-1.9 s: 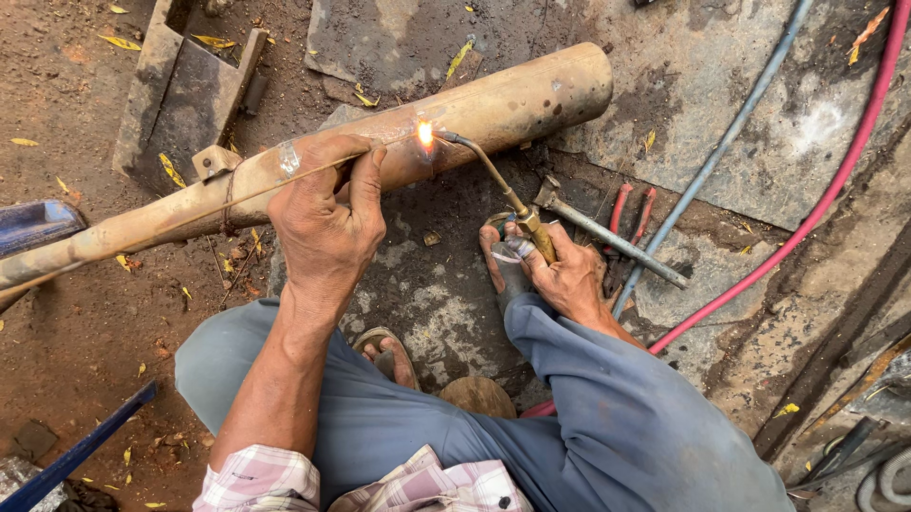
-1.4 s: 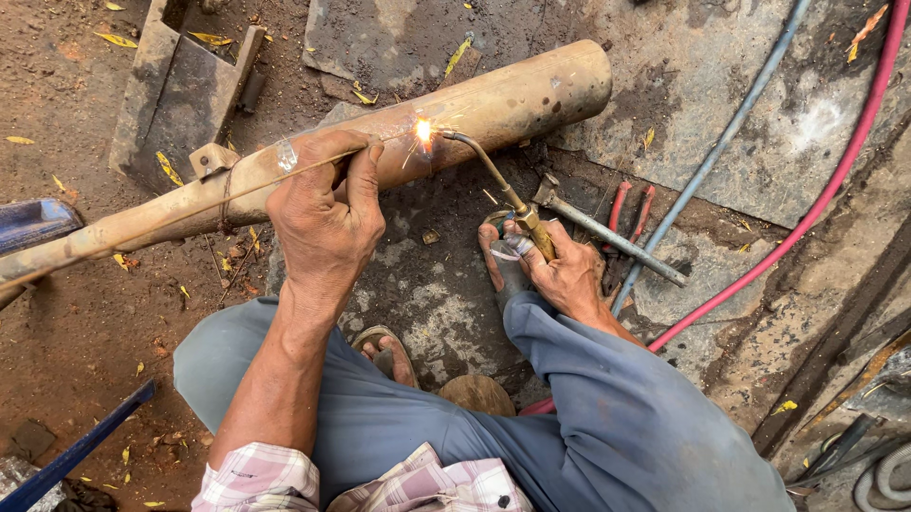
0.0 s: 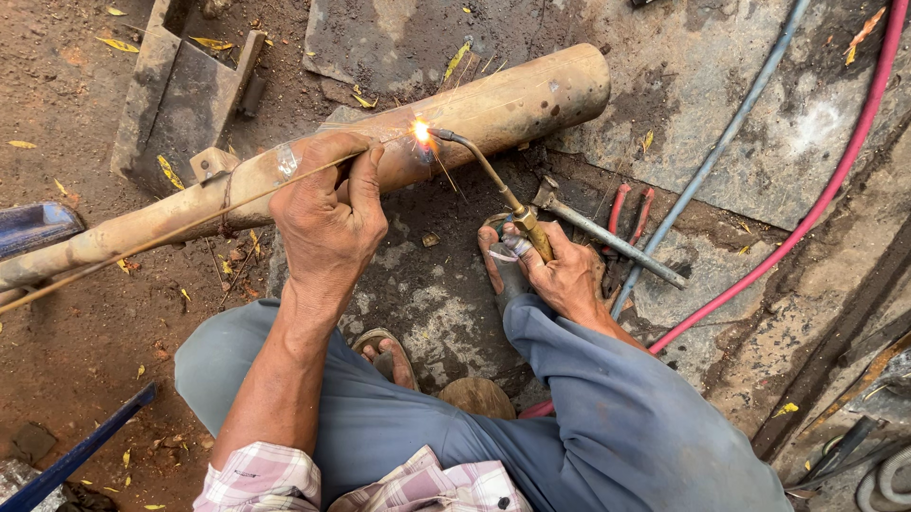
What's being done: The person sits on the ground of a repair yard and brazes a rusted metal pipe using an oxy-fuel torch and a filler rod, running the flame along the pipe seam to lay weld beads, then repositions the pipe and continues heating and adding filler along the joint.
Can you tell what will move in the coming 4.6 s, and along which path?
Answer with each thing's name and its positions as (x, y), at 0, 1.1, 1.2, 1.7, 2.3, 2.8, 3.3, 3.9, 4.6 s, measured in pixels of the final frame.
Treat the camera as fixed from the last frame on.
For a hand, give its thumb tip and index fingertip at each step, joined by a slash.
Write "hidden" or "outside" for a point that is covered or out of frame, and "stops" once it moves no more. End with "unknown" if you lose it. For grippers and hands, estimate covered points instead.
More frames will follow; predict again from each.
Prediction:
rusted metal exhaust pipe: (263, 186) (263, 186) (263, 186) (263, 186) (226, 172) (265, 220) (305, 265) (311, 278) (316, 288)
brass oxy-fuel torch: (522, 215) (635, 166) (596, 182) (682, 105) (691, 91) (737, 132) (720, 147) (691, 188) (575, 188)
thin filler rod: (228, 209) (226, 433) (208, 446) outside (7, 240) outside (68, 353) (114, 355) hidden
left hand: (375, 149)/(360, 144) (270, 290)/(249, 290) (247, 297)/(228, 298) (3, 350)/(3, 342) outside/(68, 226) (86, 257)/(121, 267) (158, 308)/(183, 323) (166, 326)/(210, 319) (38, 454)/(98, 423)
right hand: (518, 244)/(526, 225) (647, 245)/(670, 217) (616, 260)/(650, 236) (668, 202)/(725, 170) (678, 190)/(727, 166) (710, 219)/(759, 194) (678, 222)/(733, 211) (648, 241)/(670, 218) (565, 242)/(567, 219)

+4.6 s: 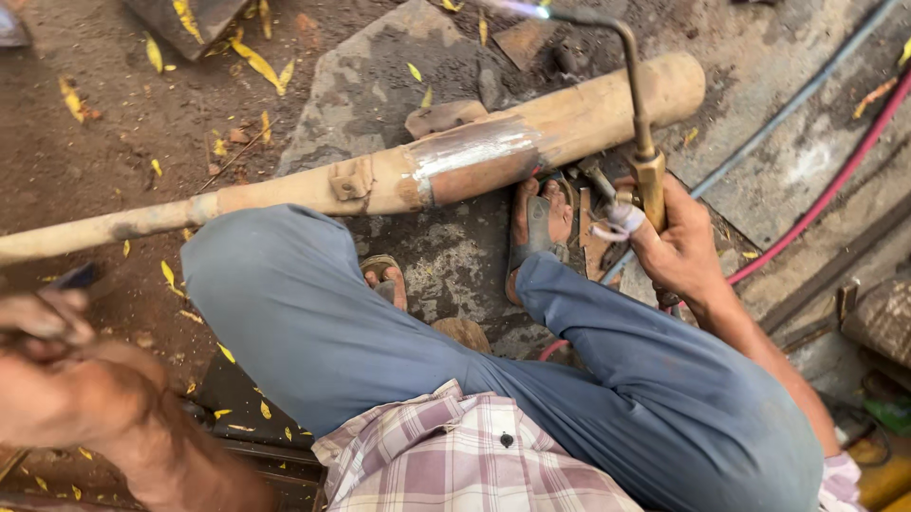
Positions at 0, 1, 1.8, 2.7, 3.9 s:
rusted metal exhaust pipe: (330, 191) (330, 191) (330, 191) (393, 171) (347, 164)
brass oxy-fuel torch: (648, 164) (692, 190) (858, 269) (758, 247) (798, 256)
thin filler rod: hidden (420, 330) (498, 235) stops
left hand: (6, 326)/(78, 301) (448, 269)/(453, 256) (388, 266)/(395, 243) (284, 217)/(288, 198) (209, 236)/(201, 215)
right hand: (623, 212)/(625, 190) (661, 211)/(673, 204) (816, 265)/(817, 264) (772, 247)/(776, 242) (746, 260)/(758, 253)

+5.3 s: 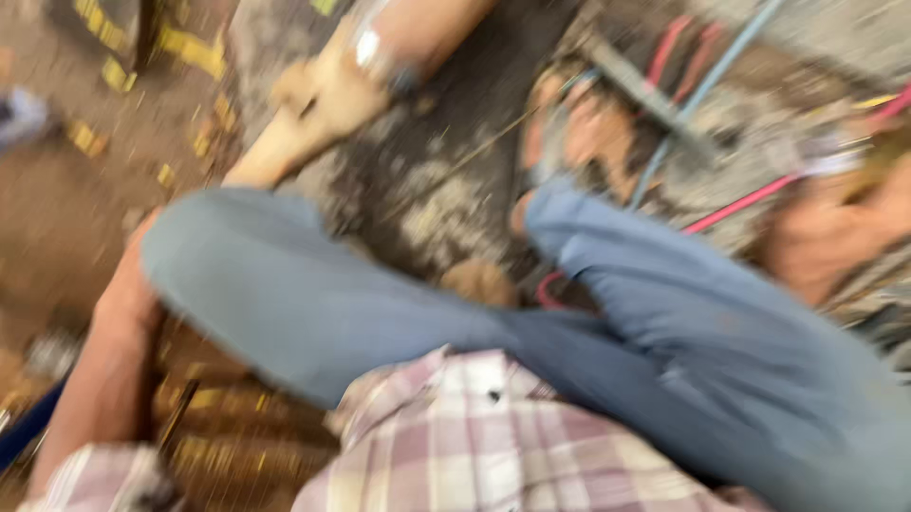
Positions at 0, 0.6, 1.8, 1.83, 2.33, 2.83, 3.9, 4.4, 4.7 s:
rusted metal exhaust pipe: (299, 128) (386, 151) stops
brass oxy-fuel torch: (875, 149) (902, 128) (754, 119) (750, 120) (701, 129) (639, 108) (746, 152) (705, 146) (716, 195)
metal-handled hammer: (643, 92) (643, 92) outside outside outside outside outside (346, 138) (526, 233)
left hand: (210, 225)/(223, 217) (666, 102)/(669, 118) outside outside outside outside outside (387, 130)/(408, 82) (591, 268)/(609, 259)
right hand: (861, 132)/(883, 117) (874, 147)/(870, 144) (712, 165)/(735, 148) (708, 164)/(733, 147) (673, 168)/(696, 155) (648, 149)/(657, 117) (726, 179)/(761, 157) (670, 165)/(691, 160) (687, 176)/(704, 171)

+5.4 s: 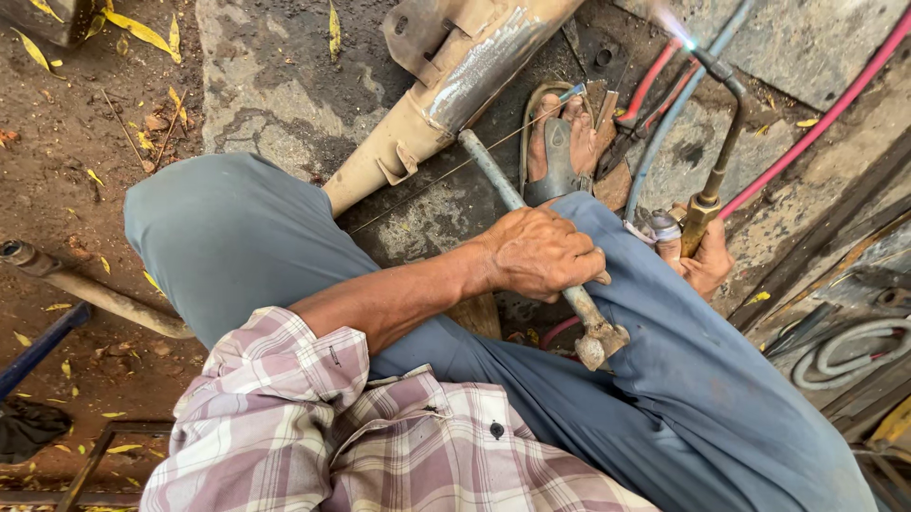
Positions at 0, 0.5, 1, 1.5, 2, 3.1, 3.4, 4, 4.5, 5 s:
brass oxy-fuel torch: (702, 209) (613, 191) (590, 191) stops
metal-handled hammer: (538, 239) (544, 233) (549, 237) (554, 237) stops
right hand: (667, 197)/(683, 184) (606, 216)/(608, 191) (585, 214)/(592, 193) (585, 212)/(591, 187) stops

